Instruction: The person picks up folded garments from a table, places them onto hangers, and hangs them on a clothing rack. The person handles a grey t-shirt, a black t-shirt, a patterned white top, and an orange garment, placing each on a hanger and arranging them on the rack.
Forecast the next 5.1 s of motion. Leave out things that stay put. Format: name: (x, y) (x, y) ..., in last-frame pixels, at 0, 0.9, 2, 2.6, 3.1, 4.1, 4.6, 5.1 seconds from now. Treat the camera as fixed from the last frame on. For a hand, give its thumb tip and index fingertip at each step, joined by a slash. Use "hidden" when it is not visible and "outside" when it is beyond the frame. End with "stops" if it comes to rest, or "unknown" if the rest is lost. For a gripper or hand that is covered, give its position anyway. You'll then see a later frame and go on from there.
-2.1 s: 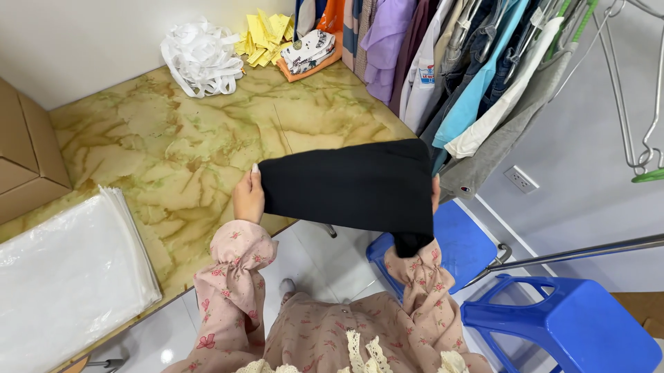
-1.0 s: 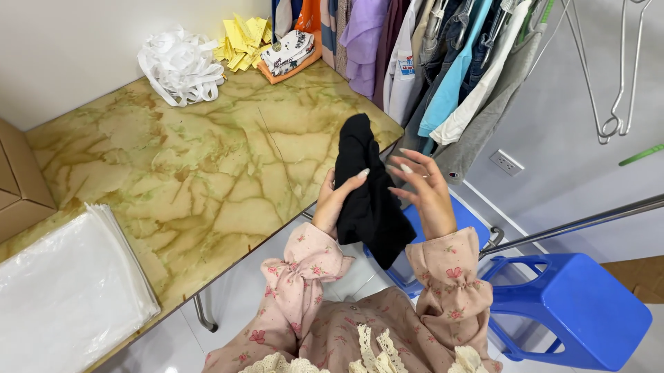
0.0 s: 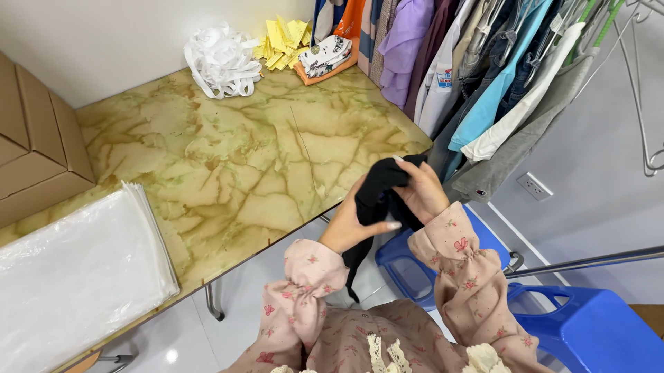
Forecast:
black t-shirt with grey print: (378, 197) (363, 218) (471, 191) (466, 158) (469, 153) (454, 167) (463, 159) (467, 149)
silver wire hanger: hidden hidden (646, 75) (620, 46) (628, 32) (623, 43) (627, 43) (625, 31)
left hand: (402, 227)/(375, 168) (350, 168)/(350, 191) (481, 95)/(466, 117) (484, 69)/(474, 89) (473, 68)/(465, 91) (469, 88)/(461, 110) (478, 76)/(469, 98) (476, 68)/(469, 91)
right hand: (397, 161)/(399, 161) (373, 188)/(366, 172) (598, 145)/(623, 128) (586, 79)/(592, 73) (602, 77)/(604, 67) (595, 84)/(597, 76) (597, 86)/(599, 78) (600, 75)/(600, 67)

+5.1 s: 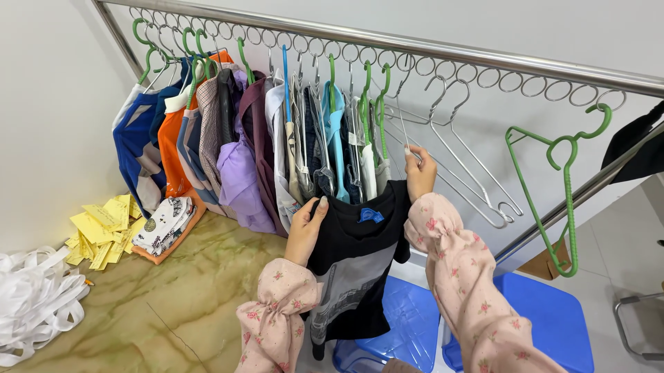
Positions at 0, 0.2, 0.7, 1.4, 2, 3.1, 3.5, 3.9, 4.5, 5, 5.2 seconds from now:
black t-shirt with grey print: (357, 261) (357, 259) (365, 284) (368, 358) (336, 370) (379, 371) outside outside outside (493, 339) (475, 332)
silver wire hanger: (403, 124) (402, 124) (417, 182) (442, 244) (395, 273) (427, 300) (435, 331) (426, 307) (484, 325) (468, 259) (452, 238)
left hand: (321, 199)/(327, 218) (320, 201)/(326, 218) (327, 227)/(332, 246) (338, 273)/(340, 290) (338, 299)/(334, 300) (300, 332)/(303, 325) (363, 332)/(352, 316) (348, 305)/(341, 308) (418, 202)/(404, 189) (403, 202)/(410, 192) (387, 196)/(390, 187)
right hand: (408, 153)/(404, 147) (408, 157)/(405, 150) (426, 208)/(426, 211) (445, 239)/(431, 247) (433, 273)/(418, 292) (424, 271)/(440, 295) (417, 296)/(428, 314) (482, 315)/(479, 315) (556, 326)/(549, 320) (536, 286)/(524, 283) (497, 273)/(489, 248)

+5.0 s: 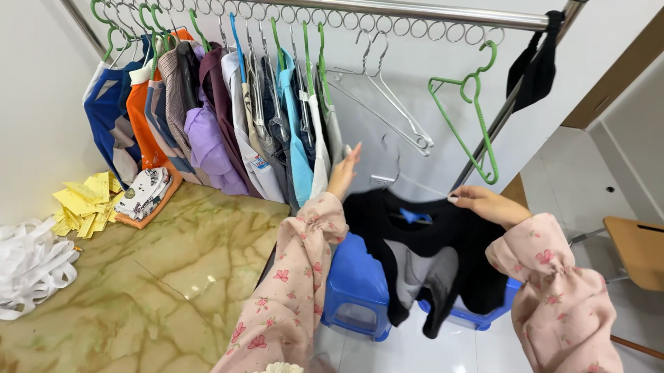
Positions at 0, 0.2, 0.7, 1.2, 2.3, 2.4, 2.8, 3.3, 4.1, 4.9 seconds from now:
black t-shirt with grey print: (425, 249) (400, 234) (369, 205) (351, 148) (347, 132) (346, 132) (350, 142) (360, 136) (369, 135) (353, 138)
silver wire hanger: (399, 184) (375, 160) (371, 113) (348, 72) (344, 65) (347, 63) (350, 72) (361, 66) (372, 60) (350, 67)
left hand: (350, 149)/(359, 142) (337, 146)/(342, 141) (345, 133)/(350, 135) (346, 112)/(349, 125) (342, 126)/(341, 136) (341, 130)/(340, 139) (337, 137)/(331, 142) (341, 143)/(340, 146) (341, 143)/(335, 147) (339, 150)/(337, 152)
right hand: (454, 200)/(448, 202) (414, 186)/(415, 173) (396, 147)/(393, 132) (366, 116)/(364, 101) (361, 105)/(354, 97) (363, 104)/(355, 96) (357, 122)/(367, 102) (384, 127)/(381, 111) (399, 119)/(392, 105) (367, 135)/(370, 120)

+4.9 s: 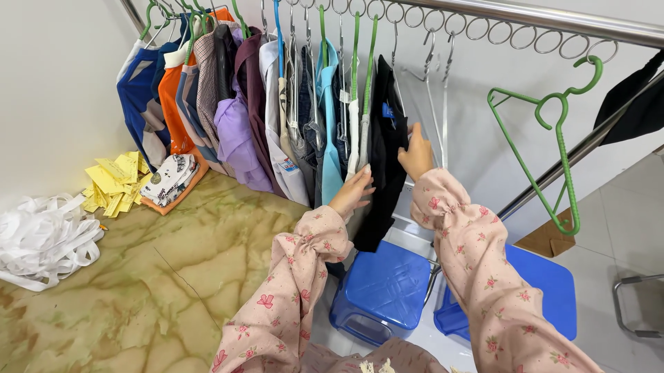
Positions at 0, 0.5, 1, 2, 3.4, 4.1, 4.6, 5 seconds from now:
black t-shirt with grey print: (387, 155) (378, 170) stops
patterned white top: (170, 179) (170, 179) (170, 179) (170, 179) (195, 171) (158, 271) (227, 233) (257, 263)
left hand: (369, 166)/(366, 166) (376, 174)/(372, 168) (292, 188)/(298, 173) (62, 275)/(85, 263) (74, 297)/(92, 288) (165, 258)/(156, 265) (232, 255)/(216, 236) (247, 255)/(256, 257)
right hand: (403, 149)/(408, 133) (401, 153)/(409, 138) (414, 167)/(418, 160) (208, 206)/(210, 206) (197, 185)/(206, 190) (198, 269)/(199, 266) (247, 235)/(251, 224) (278, 259)/(277, 250)

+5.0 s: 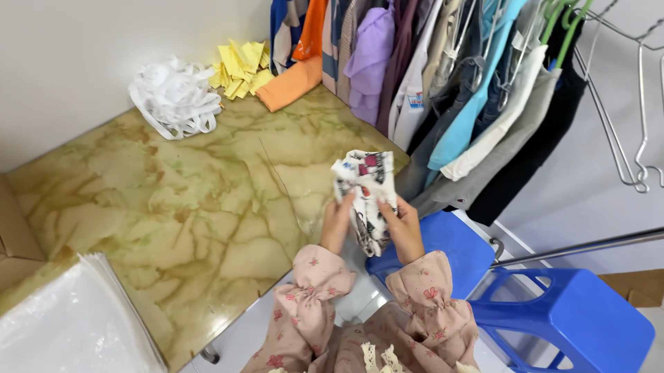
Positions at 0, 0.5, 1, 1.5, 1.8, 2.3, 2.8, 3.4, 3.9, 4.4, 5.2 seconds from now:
patterned white top: (366, 195) (405, 221) (430, 226) (414, 217) (421, 213) (394, 233) (387, 229) (405, 225) (402, 226) (386, 228) (396, 247)
left hand: (358, 184)/(356, 189) (362, 214)/(357, 209) (413, 224)/(418, 215) (406, 212)/(403, 200) (422, 221)/(419, 198) (366, 206)/(362, 201) (382, 212)/(368, 204) (372, 213)/(358, 202) (403, 223)/(393, 210) (378, 215)/(384, 214) (388, 218)/(385, 217)
right hand: (380, 199)/(379, 191) (425, 205)/(402, 206) (421, 216)/(411, 208) (456, 216)/(422, 194) (431, 214)/(400, 203) (423, 209)/(412, 204) (392, 209)/(392, 197) (409, 212)/(424, 191) (414, 226)/(403, 218) (410, 212)/(409, 212) (398, 236)/(401, 222)

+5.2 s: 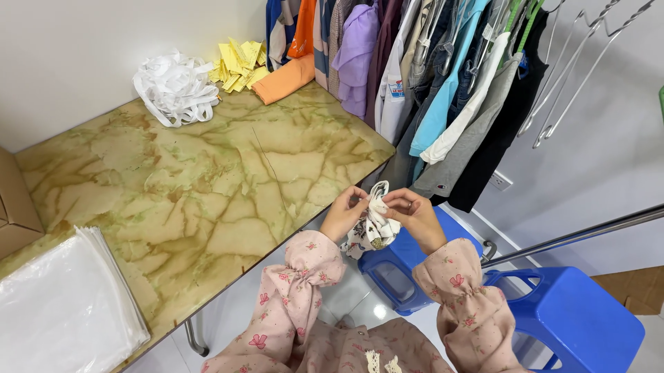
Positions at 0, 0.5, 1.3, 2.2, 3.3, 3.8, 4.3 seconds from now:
patterned white top: (373, 220) (369, 222) (373, 212) (430, 191) (450, 136) (445, 167) (421, 204)
silver wire hanger: (555, 73) (555, 73) (555, 73) (555, 73) (590, 4) (582, 51) (554, 118)
left hand: (371, 198)/(369, 199) (352, 184)/(353, 185) (322, 187)/(320, 175) (393, 115)/(390, 117) (425, 75)/(423, 75) (403, 127)/(406, 115) (397, 158)/(396, 155)
right hand: (377, 212)/(381, 199) (402, 205)/(405, 185) (424, 204)/(415, 184) (539, 146)/(529, 148) (571, 96)/(566, 111) (562, 141)/(559, 158) (524, 162)/(534, 170)

